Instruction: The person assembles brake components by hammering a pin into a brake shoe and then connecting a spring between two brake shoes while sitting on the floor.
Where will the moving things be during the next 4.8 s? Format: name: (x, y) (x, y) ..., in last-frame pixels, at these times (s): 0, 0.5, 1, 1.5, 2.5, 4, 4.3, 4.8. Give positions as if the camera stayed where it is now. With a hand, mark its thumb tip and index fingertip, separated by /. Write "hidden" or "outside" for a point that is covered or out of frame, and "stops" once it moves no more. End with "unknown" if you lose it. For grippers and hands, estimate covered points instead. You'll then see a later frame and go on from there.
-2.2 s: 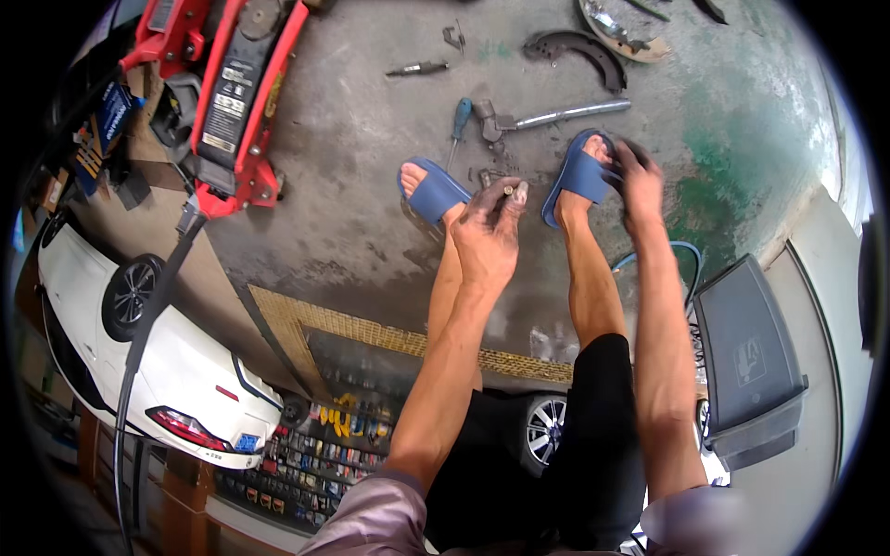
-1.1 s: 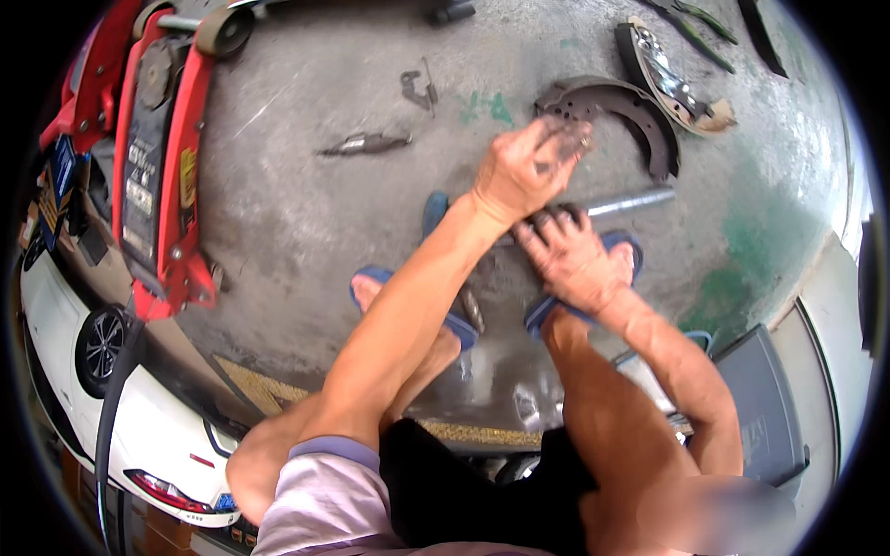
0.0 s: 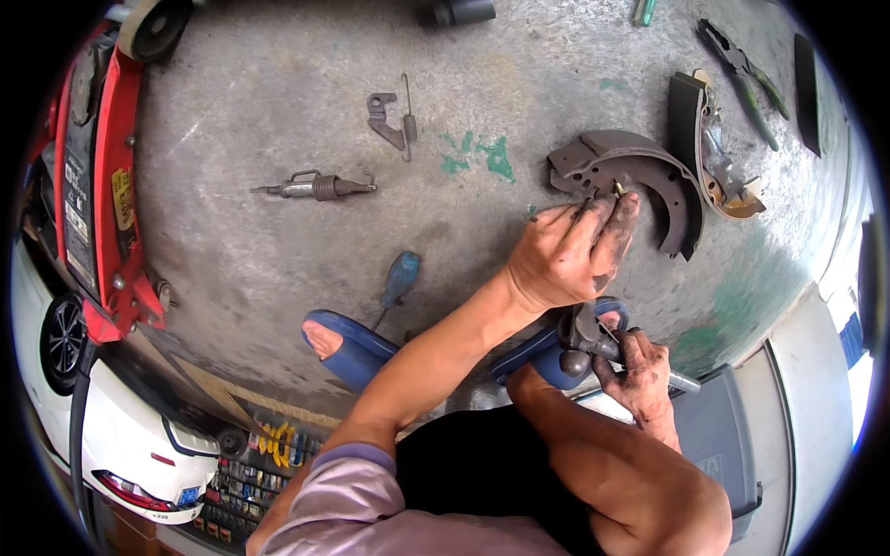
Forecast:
ball-peen hammer with metal handle: (609, 350) (612, 349) (617, 346) (644, 331) (692, 299) (651, 337) (641, 326) (642, 323)
long brass bolt: (617, 188) (618, 188) (617, 190) (630, 206) (636, 195) (633, 226) (617, 211) (623, 201)
left hand: (612, 230)/(630, 195) (616, 221)/(627, 193) (609, 225)/(625, 195) (612, 217)/(622, 192) (605, 213)/(623, 191) (610, 234)/(638, 213) (605, 218)/(624, 196) (607, 212)/(628, 185)
right hand: (602, 360)/(615, 334) (600, 363)/(613, 332) (605, 363)/(615, 331) (613, 362)/(643, 336) (675, 328)/(689, 289) (622, 362)/(650, 336) (625, 351)/(647, 334) (622, 349)/(646, 330)

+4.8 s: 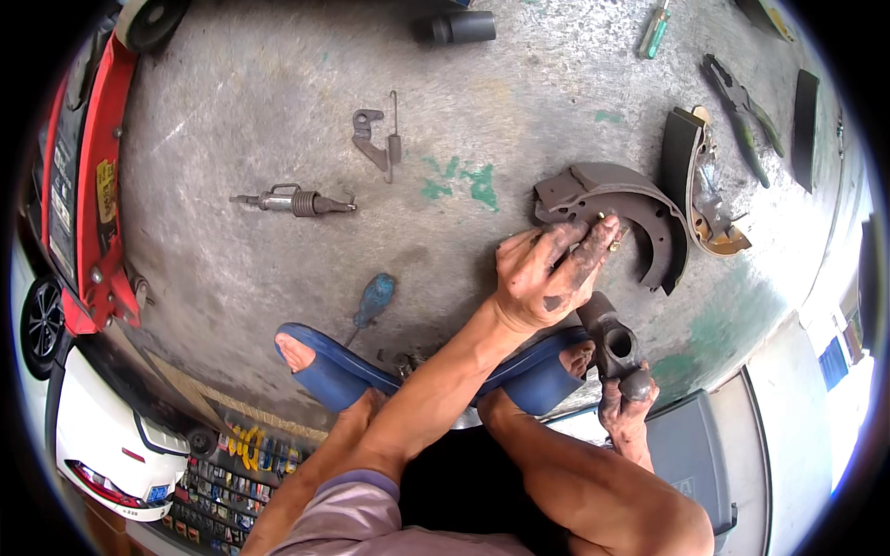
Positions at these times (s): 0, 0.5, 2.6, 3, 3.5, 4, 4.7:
ball-peen hammer with metal handle: (619, 353) (668, 377) (585, 339) (574, 326) (582, 325) stops
small steel pin: hidden hidden hidden hidden hidden (603, 240) (619, 202)
left hand: (591, 244)/(616, 220) (596, 243)/(619, 218) (489, 244)/(482, 228) (463, 235)/(442, 209) (460, 242)/(426, 201) (593, 252)/(596, 210) (603, 221)/(605, 192)
right hand: (597, 378)/(623, 359) (615, 396)/(636, 364) (571, 348)/(595, 331) (571, 336)/(581, 321) (576, 208)/(595, 191) (604, 254)/(582, 253) (632, 210)/(594, 225)

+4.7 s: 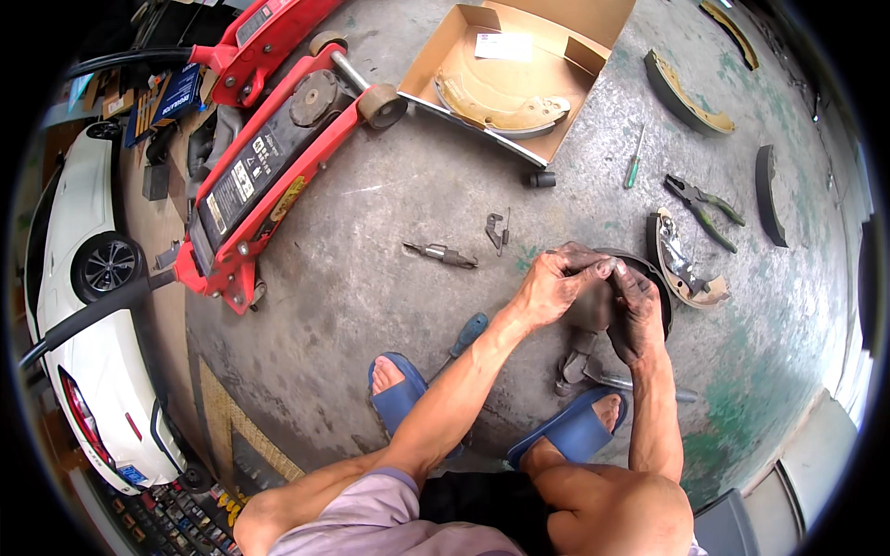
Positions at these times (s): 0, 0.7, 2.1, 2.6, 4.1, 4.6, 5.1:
yellow brake shoe: (681, 101) (681, 101) (666, 95) hidden (583, 282) (558, 325) (577, 330)
small steel pin: (615, 263) (686, 300) hidden hidden hidden (582, 308) (600, 312)
left hand: (606, 273)/(610, 264) (519, 115)/(497, 90) (629, 133)/(628, 116) (632, 134)/(629, 116) (597, 315)/(582, 252) (559, 333)/(554, 284) (576, 339)/(576, 293)
right hand: (619, 262)/(603, 277) (687, 304)/(690, 304) (689, 98)/(696, 103) (683, 87)/(689, 94) (612, 285)/(623, 279) (582, 317)/(593, 308) (602, 320)/(613, 314)

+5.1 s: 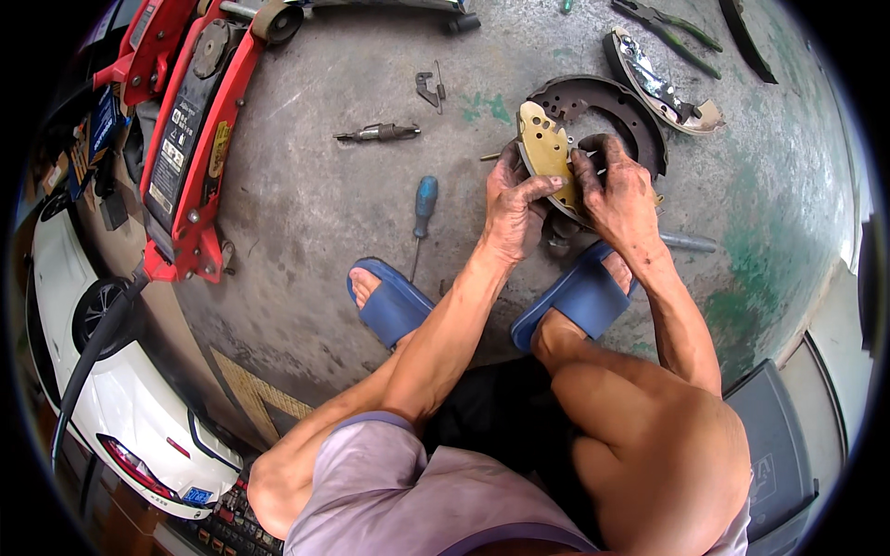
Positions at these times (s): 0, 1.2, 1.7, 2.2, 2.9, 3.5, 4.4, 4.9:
yellow brake shoe: (553, 174) (586, 210) (587, 209) (571, 210) (522, 214) (576, 212) (633, 192) (636, 167)
small steel pin: (576, 150) (660, 165) (657, 164) (634, 169) (633, 146) hidden hidden hidden
left hand: (554, 184)/(541, 134) (576, 182)/(594, 133) (592, 187)/(598, 134) (563, 187)/(563, 135) (477, 169)/(514, 112) (482, 138)/(562, 115) (583, 148)/(625, 148) (580, 152)/(592, 163)
right hand: (581, 158)/(593, 151) (666, 168)/(652, 149) (655, 170)/(656, 155) (632, 179)/(638, 165) (634, 152)/(631, 146) (602, 198)/(582, 206) (685, 209)/(703, 192) (697, 188)/(710, 176)

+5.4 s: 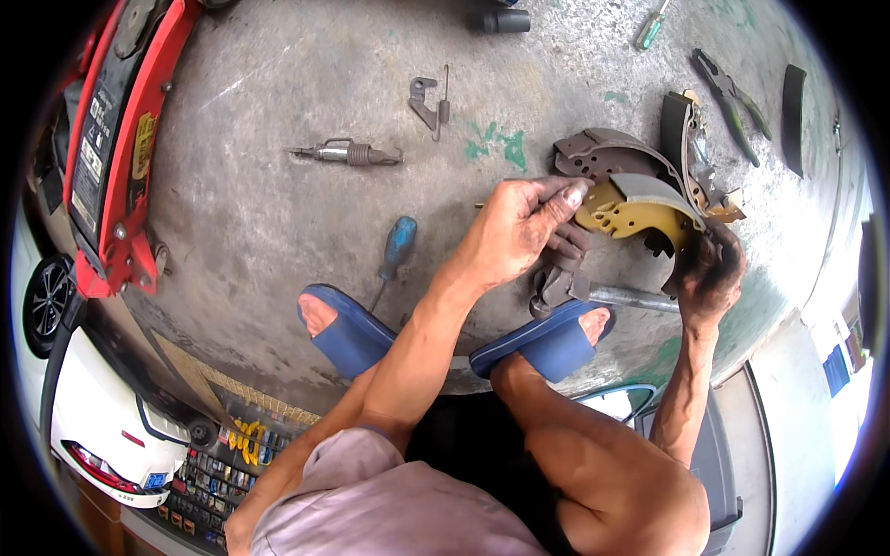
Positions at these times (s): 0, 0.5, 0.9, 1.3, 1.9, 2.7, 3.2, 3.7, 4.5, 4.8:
yellow brake shoe: (645, 208) (646, 183) (651, 179) (641, 178) (658, 193) (665, 189) (673, 194) (670, 202) (531, 220) (526, 214)
small steel pin: hidden hidden hidden hidden (618, 234) (612, 202) (614, 204) (612, 215) (497, 243) hidden
left hand: (579, 195)/(587, 196) (577, 162)/(582, 173) (576, 167)/(578, 172) (585, 188)/(568, 161) (583, 188)/(566, 168) (583, 187)/(575, 181) (587, 193)/(584, 176) (584, 215)/(584, 214) (441, 255)/(446, 251) (433, 239)/(445, 237)
right hand: (699, 239)/(721, 230) (702, 217)/(717, 196) (697, 207)/(713, 185) (687, 201)/(705, 186) (614, 247)/(629, 230) (621, 198)/(602, 190) (622, 204)/(603, 186) (620, 217)/(594, 201) (506, 258)/(510, 233) (512, 205)/(515, 186)

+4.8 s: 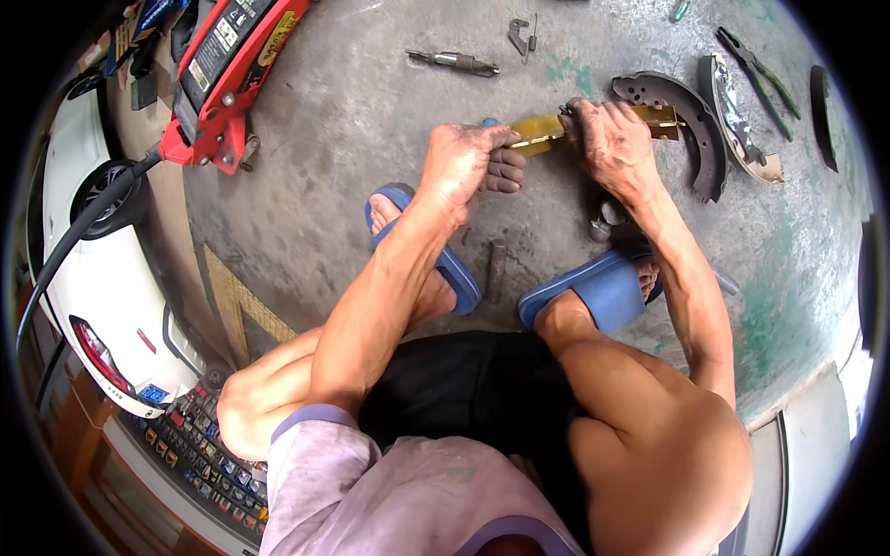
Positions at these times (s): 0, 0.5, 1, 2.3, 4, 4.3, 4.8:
yellow brake shoe: (584, 125) (526, 92) (497, 82) (551, 186) (554, 171) (557, 168) (555, 163)
left hand: (507, 126)/(516, 137) (485, 60)/(453, 49) (527, 142)/(514, 75) (543, 195)/(539, 152) (551, 168)/(546, 134) stops
right hand: (574, 124)/(576, 103) (555, 70)/(557, 59) (538, 80)/(543, 75) (562, 198)/(573, 190) (584, 165)/(594, 155) stops

